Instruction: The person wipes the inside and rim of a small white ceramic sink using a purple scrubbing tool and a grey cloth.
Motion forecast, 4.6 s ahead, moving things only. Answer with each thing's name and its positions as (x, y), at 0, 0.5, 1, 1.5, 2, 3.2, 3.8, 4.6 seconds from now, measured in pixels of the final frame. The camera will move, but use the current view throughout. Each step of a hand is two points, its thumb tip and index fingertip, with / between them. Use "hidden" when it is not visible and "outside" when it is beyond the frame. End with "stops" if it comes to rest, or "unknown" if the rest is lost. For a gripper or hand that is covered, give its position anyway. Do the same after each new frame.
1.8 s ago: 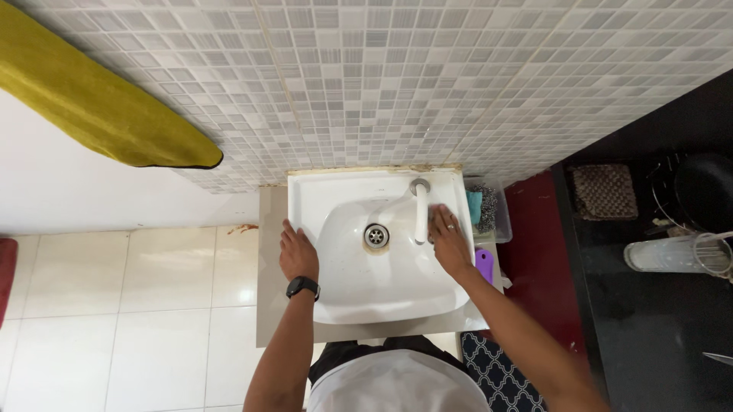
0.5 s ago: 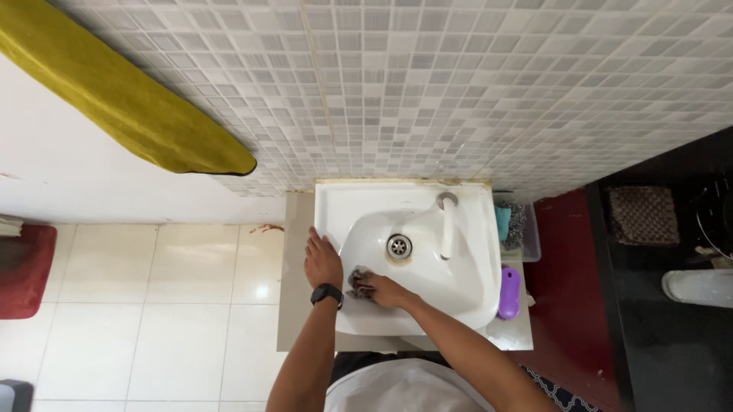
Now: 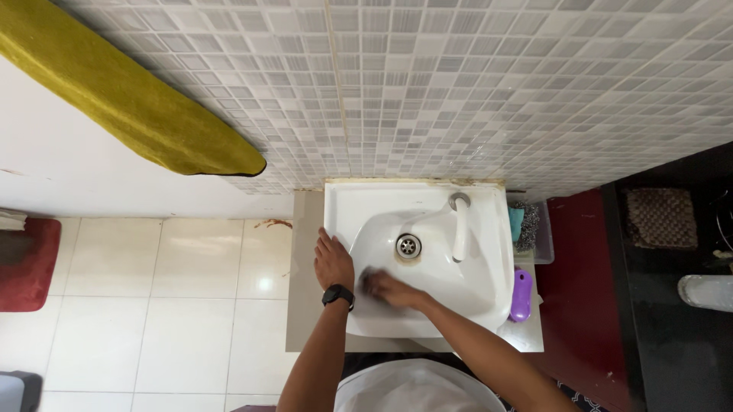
grey checked cloth: (371, 282) (425, 301) (387, 283) (353, 240) (341, 249) (456, 206) (455, 209) (449, 219)
left hand: (335, 238)/(319, 229) (337, 237)/(322, 227) (337, 237)/(324, 224) (319, 237)/(325, 224) (300, 239)/(324, 228) (331, 244)/(323, 238) stops
right hand: (373, 291)/(365, 291) (428, 309)/(421, 308) (382, 293)/(389, 278) (359, 232)/(366, 228) (343, 271)/(339, 242) (447, 216)/(453, 200) (453, 222)/(455, 202) (457, 231)/(449, 218)

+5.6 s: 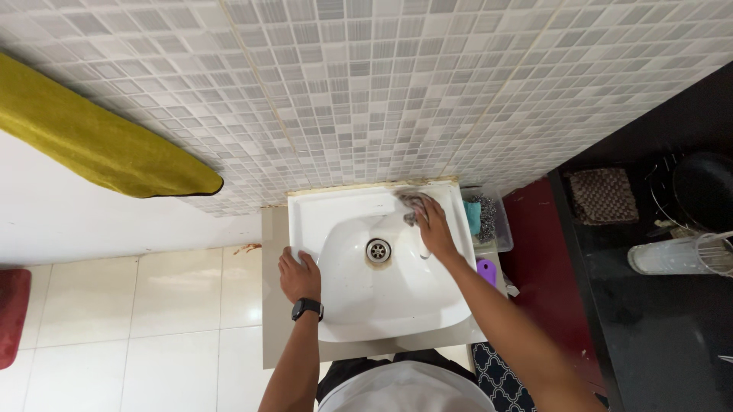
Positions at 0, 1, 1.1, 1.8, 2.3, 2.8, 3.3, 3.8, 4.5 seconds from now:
grey checked cloth: (411, 205) (417, 236) (420, 239) (444, 203) stops
purple scrubbing brush: (487, 272) (487, 272) (487, 272) (487, 272) (489, 283) (512, 285) (381, 296) (418, 265) (407, 262)
right hand: (418, 212)/(423, 197) (421, 252)/(416, 243) (428, 256)/(420, 245) (470, 217)/(474, 203) (486, 280)/(497, 268) (499, 293)/(520, 275) (377, 306)/(375, 288) (417, 283)/(417, 262) (409, 276)/(406, 253)

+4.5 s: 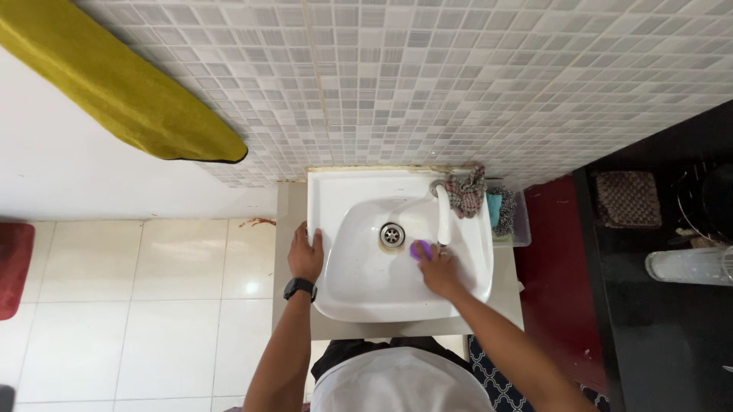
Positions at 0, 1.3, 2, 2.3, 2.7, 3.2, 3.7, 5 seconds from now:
purple scrubbing brush: (421, 251) (403, 256) (408, 290) (389, 275) (410, 311) (361, 315) (399, 298) (419, 264)
right hand: (420, 265)/(419, 242) (402, 263)/(400, 243) (402, 287)/(391, 275) (387, 282)/(383, 279) (413, 323)/(400, 302) (372, 332)/(356, 305) (403, 311)/(390, 284) (422, 272)/(417, 254)

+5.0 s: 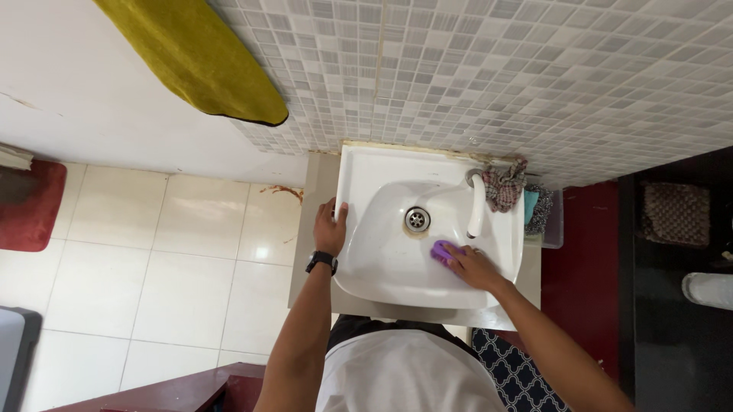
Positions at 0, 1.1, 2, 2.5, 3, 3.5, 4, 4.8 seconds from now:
purple scrubbing brush: (444, 253) (368, 247) (393, 254) (372, 243) (407, 226) (410, 211) (401, 172) (444, 175)
left hand: (345, 204)/(337, 199) (337, 216)/(335, 212) (337, 218)/(337, 216) (338, 217)/(338, 217) (338, 218)/(337, 223) stops
right hand: (444, 261)/(441, 243) (371, 261)/(374, 238) (398, 271)/(387, 241) (375, 260)/(379, 231) (400, 237)/(417, 212) (395, 218)/(424, 195) (392, 189)/(412, 162) (427, 186)/(451, 167)

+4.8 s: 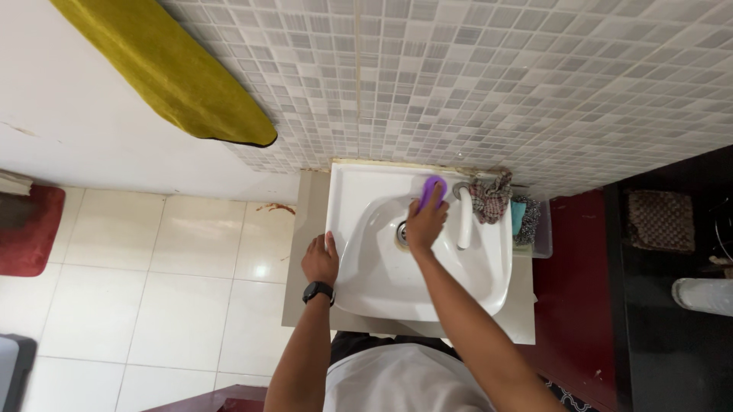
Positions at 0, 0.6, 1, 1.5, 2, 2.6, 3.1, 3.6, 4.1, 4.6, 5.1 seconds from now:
purple scrubbing brush: (433, 191) (442, 195) (352, 212) (342, 216) (351, 183) (353, 182) (341, 233) (346, 214) (370, 179) (371, 205) (352, 259)
right hand: (417, 202)/(439, 183) (424, 205)/(446, 184) (354, 231)/(351, 202) (343, 229)/(345, 202) (347, 199)/(352, 171) (345, 200)/(356, 171) (337, 253)/(343, 223) (345, 231)/(343, 201) (369, 196)/(365, 170) (370, 224)/(372, 195) (355, 280)/(355, 246)

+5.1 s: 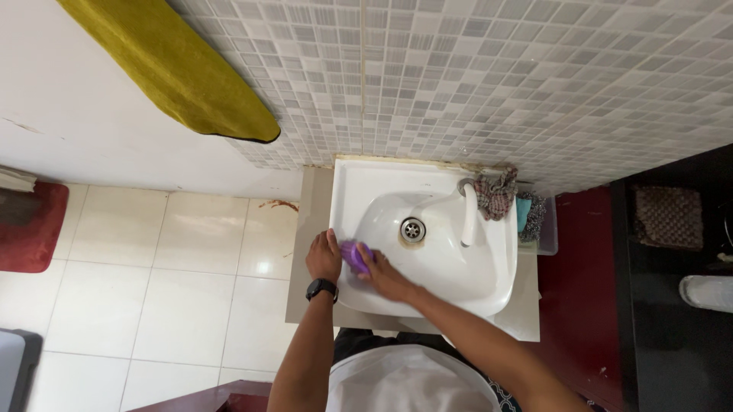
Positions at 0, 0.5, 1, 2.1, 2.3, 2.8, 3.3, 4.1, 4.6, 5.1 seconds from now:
purple scrubbing brush: (356, 256) (355, 266) (429, 269) (382, 278) (443, 260) (385, 264) (373, 259) (370, 249) (401, 242) (440, 221)
right hand: (359, 278)/(359, 243) (360, 282)/(360, 247) (418, 276)/(420, 264) (384, 285)/(378, 269) (437, 268)/(429, 260) (402, 270)/(379, 260) (389, 271)/(373, 254) (381, 267)/(372, 246) (406, 257)/(397, 237) (436, 238)/(441, 216)

